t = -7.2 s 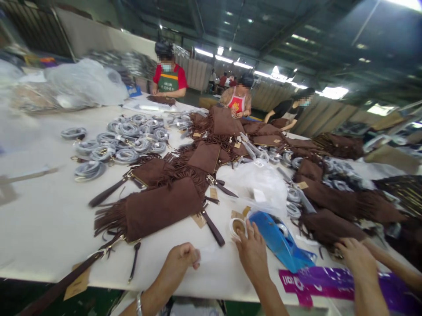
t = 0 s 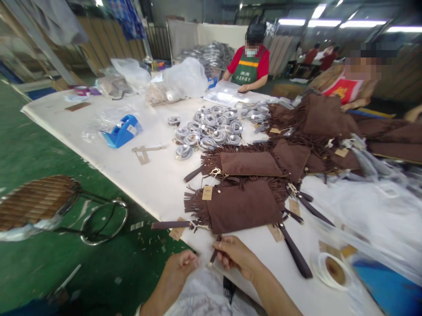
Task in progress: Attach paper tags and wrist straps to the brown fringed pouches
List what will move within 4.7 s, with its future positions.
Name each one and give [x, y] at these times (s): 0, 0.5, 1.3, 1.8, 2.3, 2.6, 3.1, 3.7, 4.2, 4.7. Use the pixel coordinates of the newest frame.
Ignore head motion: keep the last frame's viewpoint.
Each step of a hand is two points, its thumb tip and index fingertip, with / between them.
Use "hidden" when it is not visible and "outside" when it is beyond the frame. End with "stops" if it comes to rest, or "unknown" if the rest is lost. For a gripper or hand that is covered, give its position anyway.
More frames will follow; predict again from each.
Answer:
brown fringed pouch: [242, 206] [242, 205] [241, 206] [239, 208] [242, 204] [242, 207] [240, 210] [232, 222] stops
small clear plastic sleeve: [200, 267] [200, 266] [200, 270] [204, 263] [212, 274] [209, 276] [208, 272] [199, 281] [199, 281] [203, 284]
left hand: [200, 259]/[196, 270] [198, 265]/[198, 273] [197, 267]/[197, 276] [207, 268]/[201, 278] unknown
right hand: [215, 244]/[219, 253] [213, 243]/[215, 247] [213, 244]/[216, 248] [211, 246]/[216, 250] [214, 248]/[218, 250] [215, 247]/[219, 256] [218, 240]/[220, 250] [211, 256]/[212, 267] [214, 267]/[211, 277] [211, 270]/[211, 279]

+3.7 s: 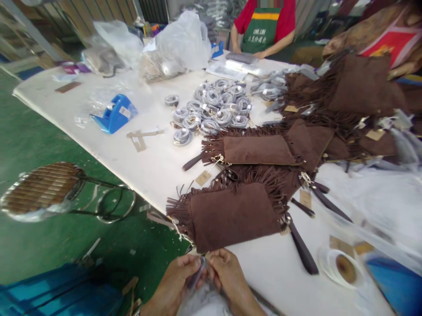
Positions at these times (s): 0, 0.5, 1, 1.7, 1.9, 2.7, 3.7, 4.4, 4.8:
small clear plastic sleeve: [196, 275] [196, 274] [200, 276] [199, 274] [198, 272] [201, 274] [205, 274] stops
left hand: [202, 258]/[204, 266] [199, 258]/[200, 266] [203, 258]/[206, 266] [201, 257]/[203, 259] [201, 258]/[203, 254] [203, 258]/[207, 254] [201, 254]/[207, 251] [203, 258]/[208, 257] [203, 256]/[209, 258]
right hand: [209, 250]/[210, 261] [212, 262]/[209, 270] [210, 263]/[209, 271] [210, 257]/[205, 256] [211, 255]/[205, 259] [206, 268]/[205, 273] [211, 259]/[211, 275] [212, 262]/[209, 261] [213, 260]/[211, 261]

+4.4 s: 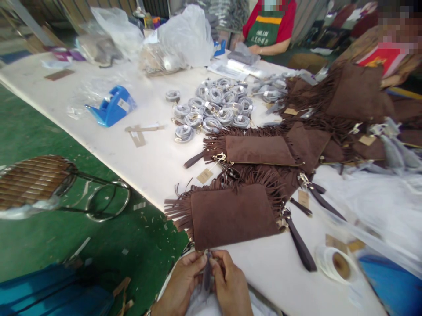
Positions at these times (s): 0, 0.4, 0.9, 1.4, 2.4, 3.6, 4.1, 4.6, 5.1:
left hand: [206, 257]/[211, 255] [207, 255]/[212, 257] [207, 253]/[210, 259] [206, 251]/[209, 261] [208, 266]/[215, 256] [209, 258]/[212, 251] [209, 255]/[212, 254] [209, 253]/[212, 254] [210, 259]/[214, 261]
right hand: [215, 260]/[211, 260] [216, 259]/[213, 259] [211, 259]/[212, 265] [217, 260]/[210, 259] [214, 263]/[209, 266] [222, 262]/[215, 265] [220, 264]/[219, 262] [213, 279]/[214, 277] [207, 275]/[211, 284]

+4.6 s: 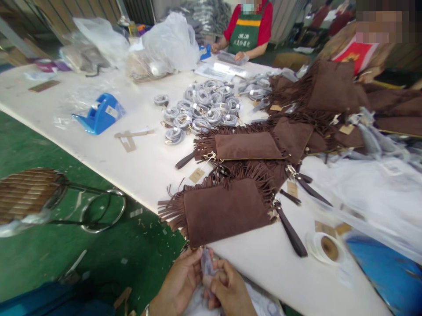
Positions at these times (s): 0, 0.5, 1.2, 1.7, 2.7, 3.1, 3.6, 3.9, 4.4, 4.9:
left hand: [203, 249]/[206, 250] [203, 254]/[208, 256] [207, 264]/[208, 254] [202, 257]/[207, 255] [201, 267]/[203, 266] [204, 270]/[204, 269] [205, 277]/[203, 276] [205, 274]/[200, 273] [204, 271]/[202, 276] [206, 265]/[203, 271]
right hand: [207, 273]/[209, 272] [202, 270]/[207, 279] [208, 282]/[212, 281] [209, 276]/[215, 280] [215, 285]/[216, 280] [219, 284]/[217, 278] stops

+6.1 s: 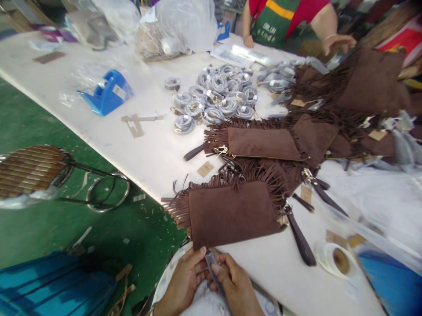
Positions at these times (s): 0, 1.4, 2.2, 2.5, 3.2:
small clear plastic sleeve: [213, 268] [209, 270] [207, 271] [202, 270] [199, 272]
left hand: [204, 248]/[208, 251] [205, 262]/[204, 256] [200, 256]/[202, 258] [197, 253]/[198, 253] [196, 252]/[195, 254]
right hand: [216, 264]/[213, 267] [214, 256]/[210, 260] [210, 259]/[207, 259] [204, 267]/[206, 255] [205, 252]/[202, 261]

